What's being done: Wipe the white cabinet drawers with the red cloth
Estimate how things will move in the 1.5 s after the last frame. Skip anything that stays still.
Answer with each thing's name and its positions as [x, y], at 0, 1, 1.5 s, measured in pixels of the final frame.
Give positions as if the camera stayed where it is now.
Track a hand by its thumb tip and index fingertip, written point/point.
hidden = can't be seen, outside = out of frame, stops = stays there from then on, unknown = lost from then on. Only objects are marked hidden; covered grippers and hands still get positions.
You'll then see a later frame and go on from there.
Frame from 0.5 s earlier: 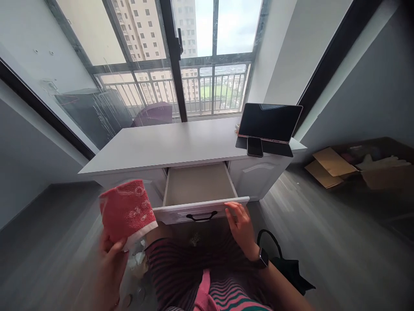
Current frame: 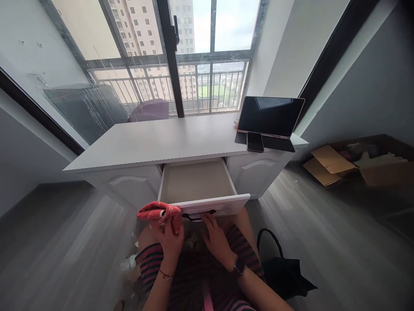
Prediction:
red cloth: [160, 213] [224, 195] [232, 204]
left hand: [176, 222]/[170, 213] [228, 213]/[238, 200] [231, 219]/[241, 209]
right hand: [205, 230]/[199, 216] [247, 195]/[238, 190] [243, 191]/[235, 191]

